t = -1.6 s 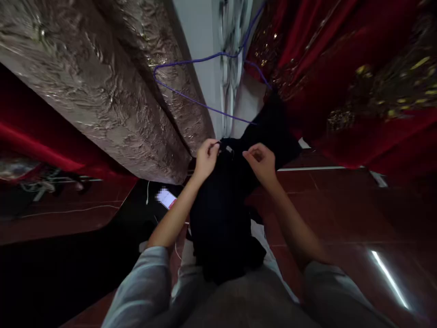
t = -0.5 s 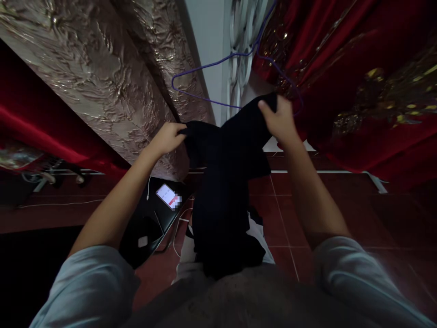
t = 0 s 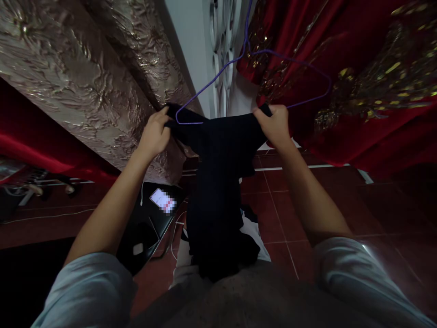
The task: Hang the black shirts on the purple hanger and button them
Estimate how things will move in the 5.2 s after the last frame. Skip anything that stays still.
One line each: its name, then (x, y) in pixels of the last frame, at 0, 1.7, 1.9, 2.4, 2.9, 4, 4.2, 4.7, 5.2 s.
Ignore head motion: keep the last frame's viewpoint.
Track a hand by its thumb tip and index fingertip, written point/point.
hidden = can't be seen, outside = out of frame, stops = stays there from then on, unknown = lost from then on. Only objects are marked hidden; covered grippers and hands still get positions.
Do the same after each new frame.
black shirt: (218, 182) (230, 147) (238, 144) (217, 171) (207, 190) (224, 154) (227, 155) (225, 153) (227, 152)
purple wire hanger: (251, 77) (232, 83) (232, 78) (188, 103) (174, 152) (225, 81) stops
left hand: (170, 125)/(176, 122) (198, 68)/(192, 85) (218, 44)/(219, 60) (201, 84)/(208, 77) (156, 154)/(169, 155) (214, 151)/(213, 134) (214, 159)/(214, 155) (222, 177)/(221, 181) (225, 179)/(224, 178)
right hand: (252, 109)/(267, 120) (334, 77)/(289, 102) (306, 90)/(298, 92) (232, 200)/(218, 172) (249, 124)/(245, 101) (322, 81)/(308, 89) (296, 125)/(315, 112) (227, 168)/(227, 181) (224, 169)/(226, 181)

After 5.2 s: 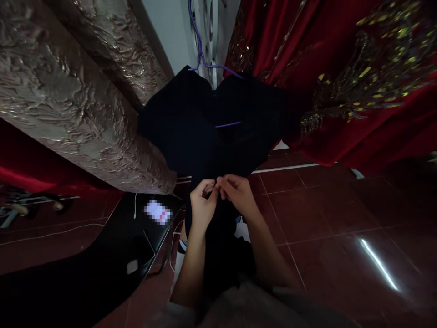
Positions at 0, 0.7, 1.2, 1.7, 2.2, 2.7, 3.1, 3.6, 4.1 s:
black shirt: (218, 159) (217, 175) (218, 181) (214, 204) (214, 197) (222, 194) (231, 200) (233, 193) (221, 189)
left hand: (219, 187)/(218, 186) (211, 112)/(208, 103) (151, 125)/(156, 129) (201, 144)/(201, 145) (194, 174)/(185, 174) (167, 170)/(169, 173) (234, 168)/(238, 157) unknown
right hand: (216, 178)/(219, 190) (217, 86)/(218, 111) (201, 156)/(210, 164) (205, 171)/(210, 153) (219, 121)/(213, 121) (252, 115)/(258, 122) unknown

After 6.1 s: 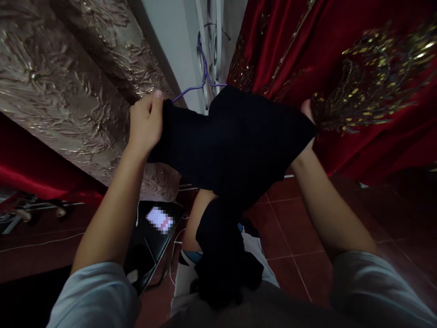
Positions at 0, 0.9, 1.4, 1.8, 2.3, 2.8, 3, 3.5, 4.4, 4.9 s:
black shirt: (229, 169) (228, 168) (225, 196) (214, 230) (221, 166) (215, 173) (214, 170) (221, 168) (221, 168) (224, 165)
purple wire hanger: (215, 109) (205, 111) (183, 128) (196, 200) (218, 97) (222, 112) stops
left hand: (166, 94)/(164, 115) (183, 107)/(177, 109) (181, 99)/(178, 108) (237, 137)/(242, 132) (184, 156)/(186, 153) (185, 190)/(186, 194) (189, 196)/(189, 194) (223, 194)/(225, 185) (220, 194)/(217, 188) (223, 179)/(219, 167)
right hand: (311, 86)/(274, 101) (266, 137)/(248, 122) (251, 179)/(225, 157) unknown

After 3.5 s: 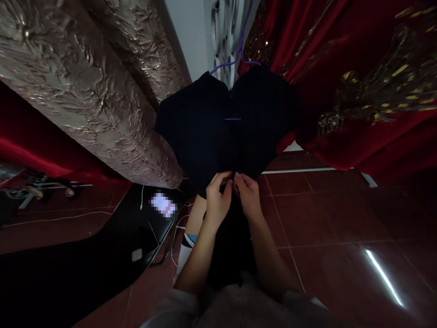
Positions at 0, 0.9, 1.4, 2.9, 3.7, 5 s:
black shirt: (229, 155) (228, 155) (233, 151) (241, 151) (237, 209) (236, 178)
purple wire hanger: (234, 89) (234, 89) (234, 89) (234, 89) (234, 89) (243, 92)
left hand: (229, 182)/(232, 173) (226, 182)/(223, 176) (230, 167)/(226, 154) (179, 116)/(178, 119) (231, 144)/(239, 132) (195, 92)/(201, 80)
right hand: (233, 174)/(234, 186) (233, 176)/(233, 182) (243, 86)/(239, 98) (237, 168)/(236, 173) (225, 156)/(224, 156) (248, 127)/(248, 133)

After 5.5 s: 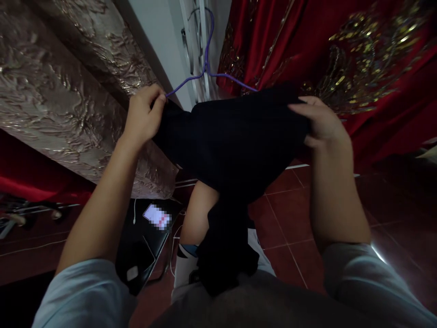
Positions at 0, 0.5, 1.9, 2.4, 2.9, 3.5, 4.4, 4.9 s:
black shirt: (232, 164) (231, 163) (216, 188) (209, 161) (210, 161) (212, 169) (224, 174) (221, 172)
purple wire hanger: (213, 98) (218, 101) (174, 148) hidden hidden (204, 104) stops
left hand: (167, 92)/(168, 101) (164, 109)/(167, 110) (141, 150)/(157, 137) (165, 152)/(169, 135) (194, 166)/(191, 138) (210, 192)/(194, 183) (233, 208)/(233, 205) (224, 190)/(222, 191)

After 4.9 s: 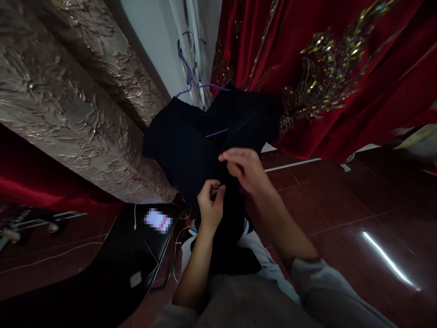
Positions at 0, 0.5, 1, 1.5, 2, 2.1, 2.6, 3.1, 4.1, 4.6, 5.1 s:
black shirt: (218, 169) (215, 169) (211, 171) (211, 167) (220, 174) (219, 176) (216, 214) (216, 207) (212, 192) stops
left hand: (223, 186)/(221, 187) (224, 194)/(222, 197) (224, 197)/(224, 199) (203, 117)/(202, 117) unknown
right hand: (221, 153)/(220, 159) (209, 114)/(210, 128) (211, 123)/(210, 131) (204, 112)/(210, 124) (200, 157)/(205, 161) (201, 164)/(206, 168) (201, 177)/(205, 162) (213, 147)/(209, 157) (219, 123)/(230, 133) (228, 134)/(230, 132) (227, 133)/(232, 136)

